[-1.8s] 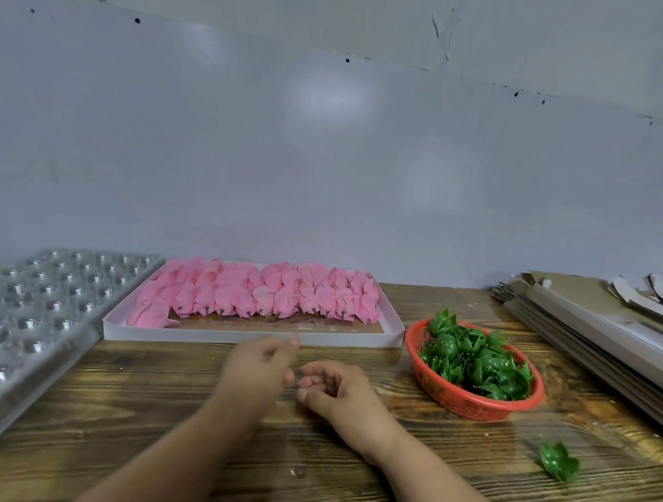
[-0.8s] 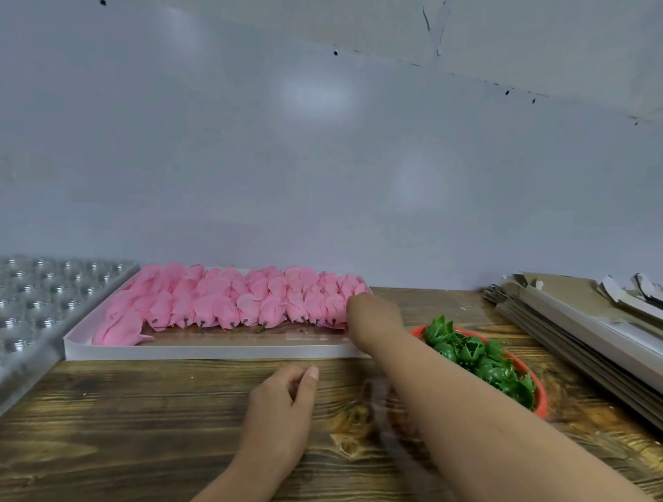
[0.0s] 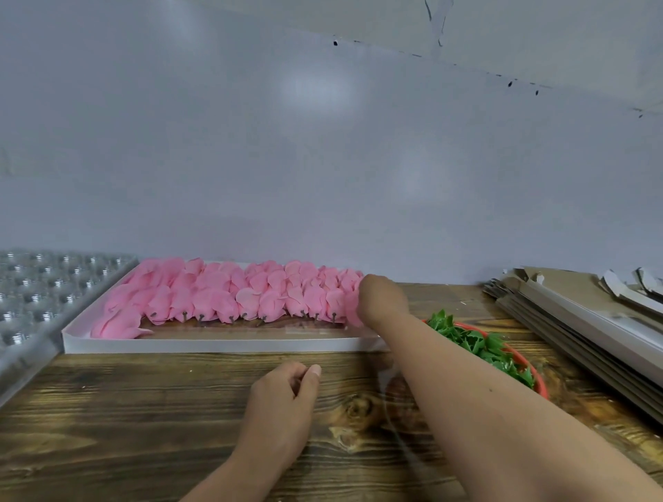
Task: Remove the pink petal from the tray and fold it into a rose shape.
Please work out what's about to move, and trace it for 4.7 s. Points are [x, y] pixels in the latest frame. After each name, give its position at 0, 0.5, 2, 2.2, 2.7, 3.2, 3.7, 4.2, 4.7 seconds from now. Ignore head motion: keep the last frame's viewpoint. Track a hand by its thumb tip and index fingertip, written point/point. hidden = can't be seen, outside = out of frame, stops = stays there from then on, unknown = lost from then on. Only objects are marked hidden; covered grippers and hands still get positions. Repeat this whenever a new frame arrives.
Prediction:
pink petal rose: [353, 308] [340, 312] [322, 371] [324, 378] [331, 407] [336, 409] [318, 385] [318, 385] [318, 394]
left hand: [314, 362]/[314, 391] [299, 343]/[306, 342] [315, 355]/[336, 349] [319, 360]/[342, 356] [329, 367]/[358, 376] [391, 454]/[340, 313] [338, 406]/[332, 347] [332, 398]/[338, 393] [345, 428]/[343, 408]
right hand: [370, 300]/[363, 297] [360, 304]/[353, 311] [337, 357]/[336, 337] [338, 361]/[335, 353] [334, 390]/[321, 367] [336, 398]/[319, 390] [319, 396]/[314, 383] [330, 395]/[319, 361] [318, 415]/[303, 391]

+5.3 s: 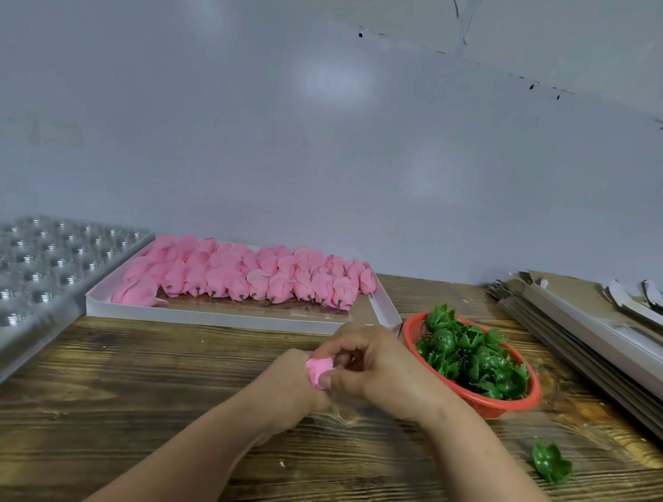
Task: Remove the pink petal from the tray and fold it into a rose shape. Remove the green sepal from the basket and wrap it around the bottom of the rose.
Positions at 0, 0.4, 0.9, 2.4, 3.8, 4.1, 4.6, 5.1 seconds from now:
pink petal rose: [319, 371] [336, 329] [301, 327] [294, 330] [299, 331] [299, 335] [299, 344] [309, 349]
left hand: [339, 407]/[338, 396] [362, 382]/[347, 347] [358, 327]/[358, 331] [325, 314]/[347, 335] [323, 312]/[356, 331] [328, 318]/[358, 329] [322, 317]/[324, 350] [333, 324]/[333, 355]
right hand: [316, 381]/[309, 364] [341, 333]/[340, 325] [312, 330]/[301, 338] [296, 361]/[311, 370] [308, 353]/[315, 366] [303, 356]/[312, 358] [377, 328]/[383, 335] [452, 363]/[450, 371]

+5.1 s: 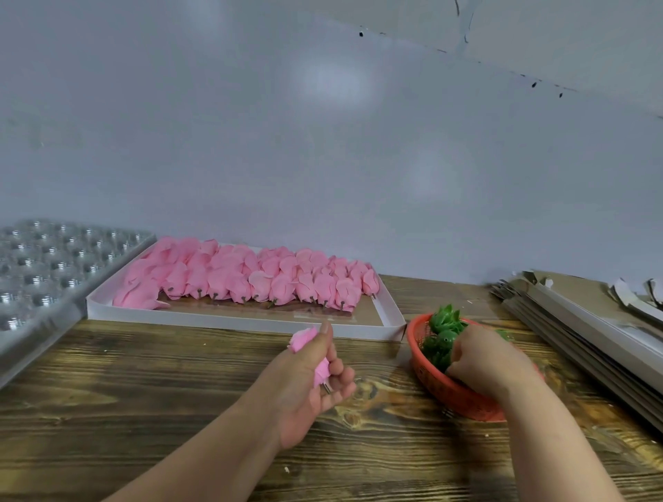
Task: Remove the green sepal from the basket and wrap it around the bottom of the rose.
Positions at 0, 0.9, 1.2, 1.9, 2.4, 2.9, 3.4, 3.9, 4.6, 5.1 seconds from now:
pink petal rose: [311, 352] [317, 355] [320, 350] [309, 343] [296, 343] [289, 333] [297, 334] [301, 335] [297, 335] [296, 331]
green plastic sepal: hidden hidden [414, 318] [346, 332] [352, 315] [316, 356] [320, 353] [323, 353] [319, 353] [316, 350]
left hand: [335, 327]/[336, 357] [342, 330]/[343, 361] [345, 329]/[355, 353] [340, 326]/[342, 336] [298, 304]/[317, 329] [278, 292]/[304, 319] [292, 295]/[316, 325] [303, 298]/[327, 329] [299, 297]/[327, 326] [296, 297]/[330, 322]
right hand: [456, 365]/[455, 373] [470, 322]/[470, 328] [425, 306]/[430, 316] [356, 329]/[355, 325] [350, 328]/[352, 304] [314, 373]/[314, 348] [313, 372]/[314, 351] [311, 368]/[312, 363] [309, 361]/[302, 348] [314, 344]/[305, 344]

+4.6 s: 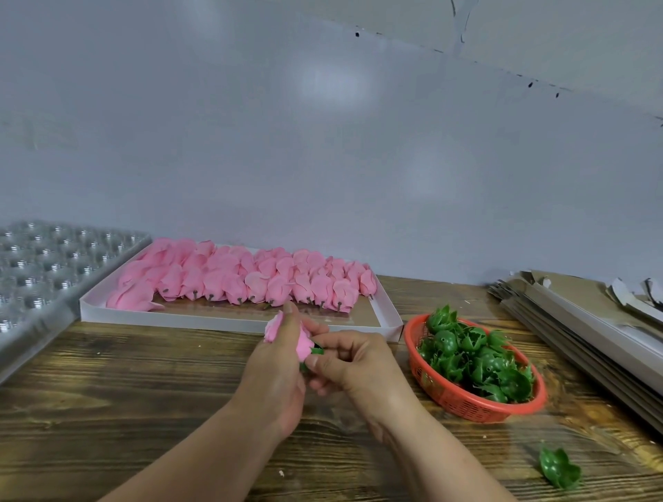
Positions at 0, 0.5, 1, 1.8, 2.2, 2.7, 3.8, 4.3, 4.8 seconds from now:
pink petal rose: [292, 336] [290, 332] [291, 333] [281, 329] [283, 334] [292, 335] [285, 336] [289, 338] [300, 339]
green plastic sepal: [314, 354] [311, 351] [322, 345] [311, 349] [303, 347] [315, 344] [306, 351] [313, 354] [325, 342]
left hand: [294, 298]/[323, 327] [291, 298]/[325, 323] [303, 298]/[329, 320] [292, 299]/[319, 309] [273, 296]/[310, 302] [287, 302]/[313, 319] [278, 302]/[308, 318] [285, 306]/[308, 329] [308, 313]/[321, 329]
right hand: [304, 362]/[297, 350] [309, 345]/[300, 345] [302, 356]/[297, 337] [311, 347]/[289, 321] [301, 349]/[283, 329] [314, 342]/[294, 331] [294, 367]/[288, 369] [305, 359]/[289, 351] [328, 348]/[313, 356]

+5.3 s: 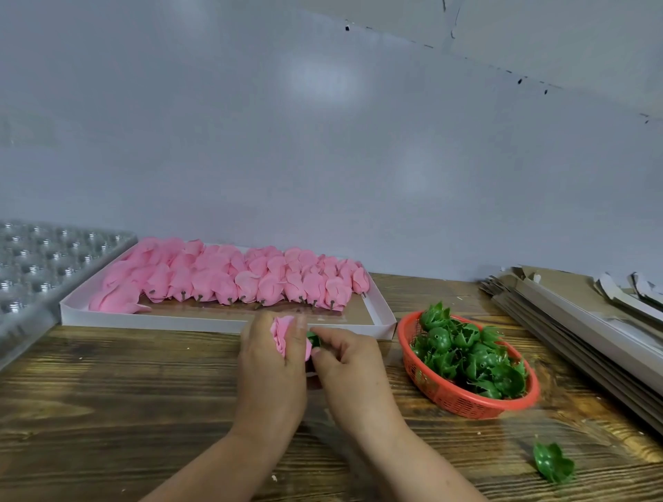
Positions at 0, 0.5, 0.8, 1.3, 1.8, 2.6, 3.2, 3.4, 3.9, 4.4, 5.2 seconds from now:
pink petal rose: [289, 336] [290, 335] [297, 339] [288, 334] [285, 333] [279, 337] [283, 340] [282, 342] [282, 350] [286, 351] [288, 335]
green plastic sepal: [314, 341] [315, 340] [320, 340] [311, 346] [312, 339] [301, 344] [304, 347] [304, 349] [299, 352] [308, 360] [310, 367]
left hand: [296, 314]/[293, 333] [310, 311]/[296, 321] [315, 320]/[301, 326] [305, 322]/[296, 321] [300, 313]/[293, 324] [289, 306]/[290, 334] [291, 314]/[295, 339] [290, 315]/[293, 341] [288, 323]/[292, 343] [299, 326]/[304, 349] [343, 344]/[350, 337]
right hand: [317, 351]/[295, 350] [310, 347]/[285, 345] [317, 350]/[297, 357] [302, 355]/[285, 355] [314, 346]/[300, 337] [299, 352]/[296, 338] [301, 355]/[302, 336] [296, 363]/[289, 341] [291, 360]/[281, 339] [298, 367]/[287, 357] [306, 350]/[298, 352]

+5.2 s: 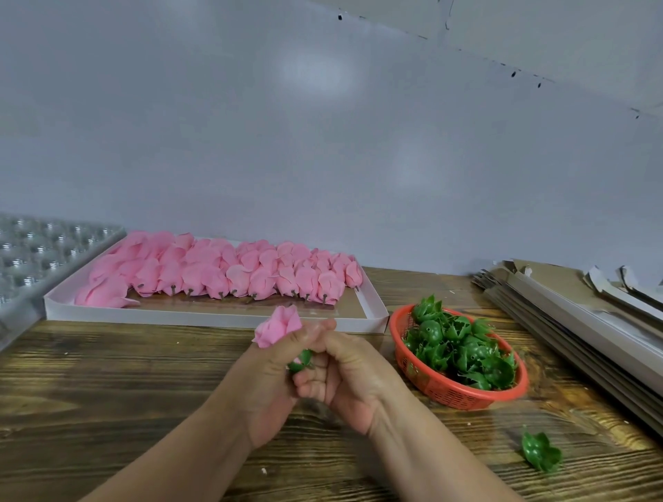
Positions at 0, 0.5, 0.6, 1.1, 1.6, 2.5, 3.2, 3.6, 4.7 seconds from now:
pink petal rose: [278, 328] [262, 337] [261, 336] [267, 324] [257, 328] [271, 324] [269, 329] [268, 330] [317, 348]
green plastic sepal: [299, 360] [282, 350] [281, 348] [297, 338] [287, 343] [289, 357] [297, 345] [293, 350] hidden
left hand: [333, 337]/[341, 330] [276, 305]/[312, 318] [271, 304]/[313, 317] [298, 304]/[320, 314] [286, 302]/[310, 328] [307, 301]/[316, 335] [300, 310]/[314, 334] [294, 306]/[313, 327] [340, 383]/[335, 352]
right hand: [296, 344]/[288, 345] [266, 366]/[276, 342] [266, 361]/[275, 332] [277, 348]/[290, 340] [270, 349]/[278, 345] [279, 356]/[291, 360] [274, 362]/[286, 364] [272, 365]/[282, 343] [332, 326]/[320, 329]

